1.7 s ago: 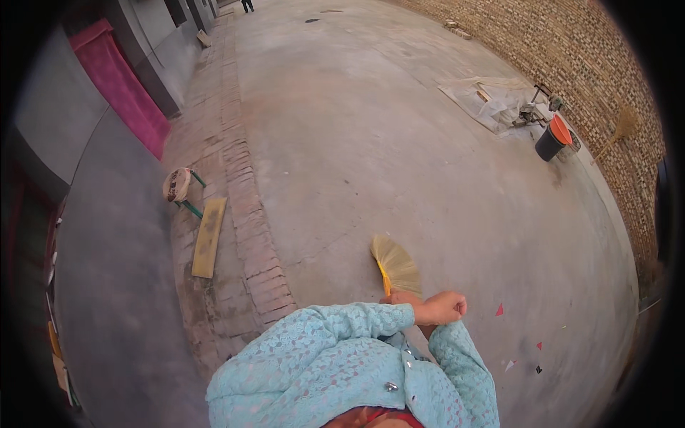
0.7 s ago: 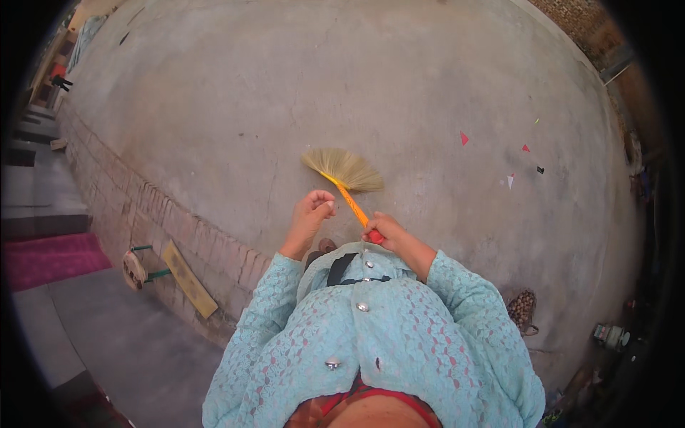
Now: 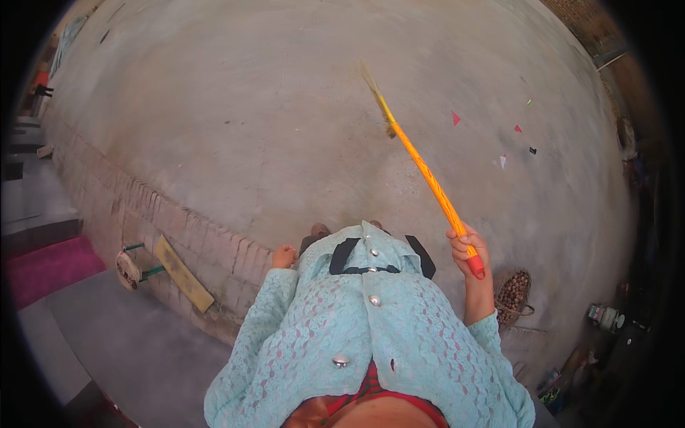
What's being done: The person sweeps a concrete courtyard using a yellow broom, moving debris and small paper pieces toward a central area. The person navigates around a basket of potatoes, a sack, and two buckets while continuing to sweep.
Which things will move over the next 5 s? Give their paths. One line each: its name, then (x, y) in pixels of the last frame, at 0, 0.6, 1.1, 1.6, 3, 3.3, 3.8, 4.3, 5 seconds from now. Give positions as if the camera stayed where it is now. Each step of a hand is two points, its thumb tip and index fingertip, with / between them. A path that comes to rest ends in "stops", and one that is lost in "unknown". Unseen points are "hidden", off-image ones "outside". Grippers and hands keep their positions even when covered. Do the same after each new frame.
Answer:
yellow broom with orange handle: (408, 147) (425, 186) (310, 153) (356, 113) (324, 119) (400, 107) (506, 160) (501, 159) (441, 74)
left hand: (294, 249)/(295, 250) (281, 258)/(283, 259) (312, 210)/(325, 218) (377, 190)/(378, 198) (317, 175)/(319, 179) (373, 169)/(375, 170) (473, 183)/(472, 186) (482, 174)/(479, 175) (442, 130)/(438, 128)
right hand: (464, 237)/(454, 223) (416, 201)/(415, 201) (337, 208)/(333, 200) (374, 212)/(373, 185) (451, 228)/(450, 223) (454, 221)/(452, 215) (474, 253)/(463, 253) (497, 240)/(484, 243) (510, 237)/(503, 238)

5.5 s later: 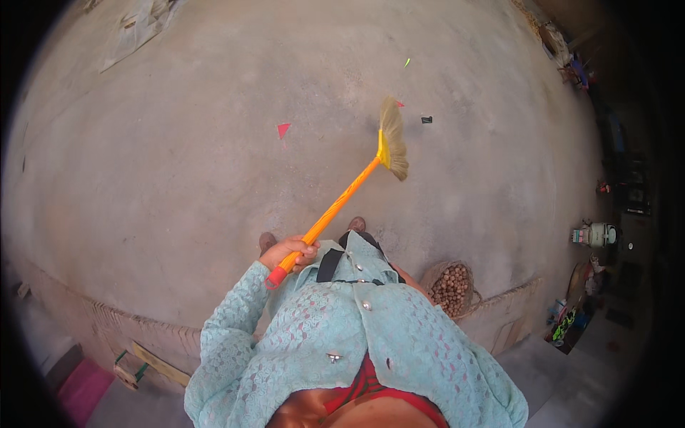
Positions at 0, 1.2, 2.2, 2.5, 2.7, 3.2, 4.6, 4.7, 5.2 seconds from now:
yellow broom with orange handle: (355, 184) (203, 180) (311, 146) (245, 127) (284, 97) (448, 106) (317, 27) (356, 18) (491, 65)
left hand: (308, 249)/(315, 245) (232, 255)/(230, 248) (306, 202)/(307, 203) (264, 193)/(261, 190) (288, 191)/(287, 184) (416, 146)/(419, 147) (337, 81)/(332, 81) (368, 70)/(364, 70) (459, 62)/(460, 75)
right hand: (389, 270)/(386, 263) (398, 238)/(393, 234) (420, 204)/(415, 201) (407, 217)/(406, 208) (404, 221)/(404, 212) (414, 230)/(411, 222) (422, 110)/(414, 112) (412, 89)/(403, 96) (476, 81)/(475, 81)

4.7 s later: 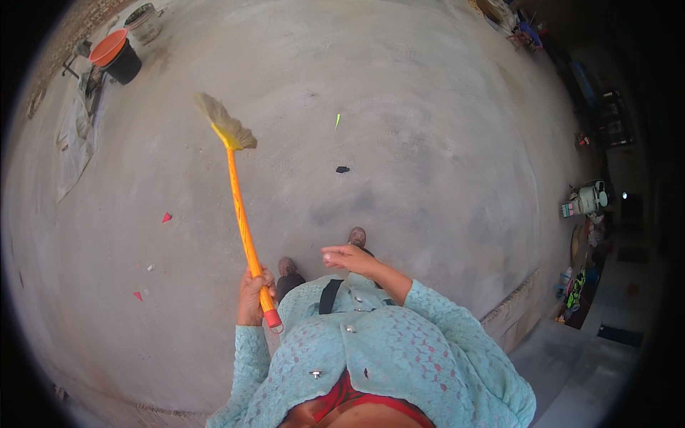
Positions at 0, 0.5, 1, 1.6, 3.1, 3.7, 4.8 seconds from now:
yellow broom with orange handle: (236, 187) (441, 133) (452, 158) (334, 163) (340, 145) (414, 123) (339, 57)
green paper strip: (337, 121) (337, 121) (337, 121) hidden (248, 139) (198, 175) (198, 175)
left hand: (267, 278)/(265, 270) (387, 189)/(393, 199) (342, 265)/(340, 264) (315, 245)/(314, 244) (278, 265)/(276, 263) (289, 279)/(286, 277) (254, 245)/(254, 245)
right hand: (329, 255)/(324, 252) (421, 174)/(420, 171) (444, 181)/(446, 176) (382, 213)/(371, 197) (390, 199)/(375, 182) (429, 153)/(425, 146) (391, 86)/(382, 81)

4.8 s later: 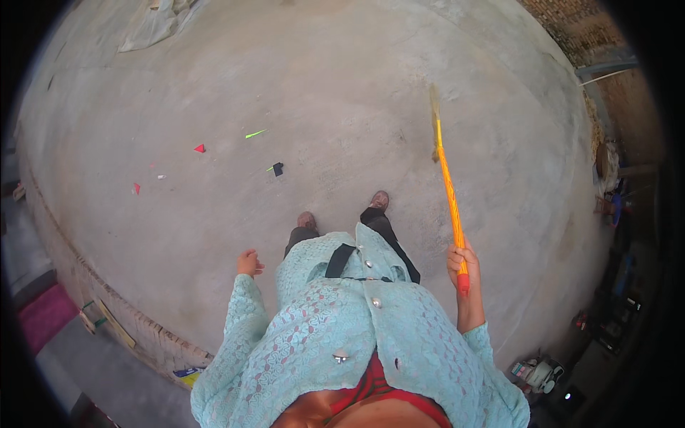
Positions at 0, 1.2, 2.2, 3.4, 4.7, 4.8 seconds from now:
yellow broom with orange handle: (445, 174) (468, 138) (358, 75) outside outside outside
left hand: (254, 256)/(254, 252) (280, 246)/(280, 243) (301, 242)/(299, 240) (299, 97)/(298, 101) outside outside
right hand: (457, 250)/(457, 232) (475, 211)/(475, 194) (403, 112)/(393, 104) (418, 8)/(407, 8) outside outside

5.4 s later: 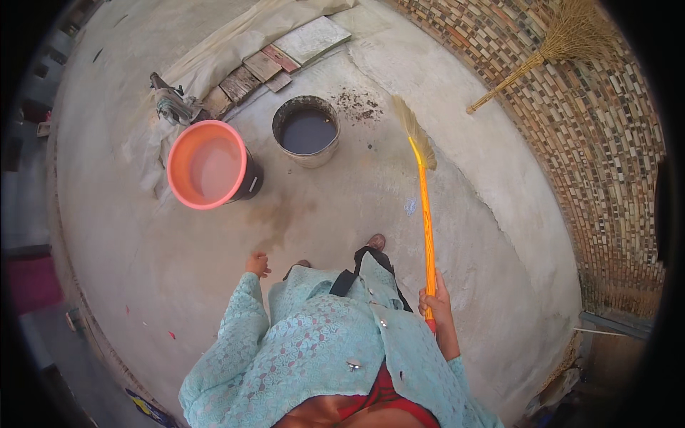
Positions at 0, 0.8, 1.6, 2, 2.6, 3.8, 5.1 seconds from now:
yellow broom with orange handle: (425, 198) (396, 82) (416, 113) (414, 87) (429, 141) (427, 129) (407, 61)
dark dirt debris: (359, 106) (359, 106) (367, 108) (365, 93) (368, 125) (364, 142) (364, 154)
left hand: (266, 258)/(267, 255) (313, 241)/(313, 240) (340, 255)/(339, 255) (342, 260)/(340, 259) (336, 245)/(335, 244) (341, 245)/(340, 245) (375, 246)/(358, 248)
right hand: (424, 300)/(437, 271) (443, 141)/(439, 121) (489, 159)/(475, 140) (461, 129)/(452, 114) (513, 198)/(498, 175) (496, 178)/(484, 159) (433, 101)/(431, 90)

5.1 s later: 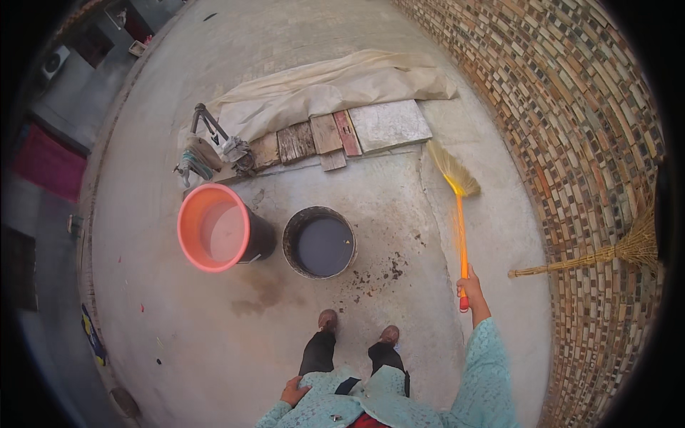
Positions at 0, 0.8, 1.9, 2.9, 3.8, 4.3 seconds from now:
yellow broom with orange handle: (461, 219) (405, 263) (444, 275) (422, 336) (412, 349) (466, 308)
left hand: (310, 387)/(300, 376) (302, 375)/(295, 364) (303, 404)/(294, 395) (288, 390)/(283, 384) (286, 396)/(281, 392) (284, 400)/(279, 395)
right hand: (459, 284)/(468, 265) (425, 323)/(431, 300) (455, 356)/(463, 328) (429, 427)/(449, 398) outside/(430, 411) (451, 371)/(465, 351)

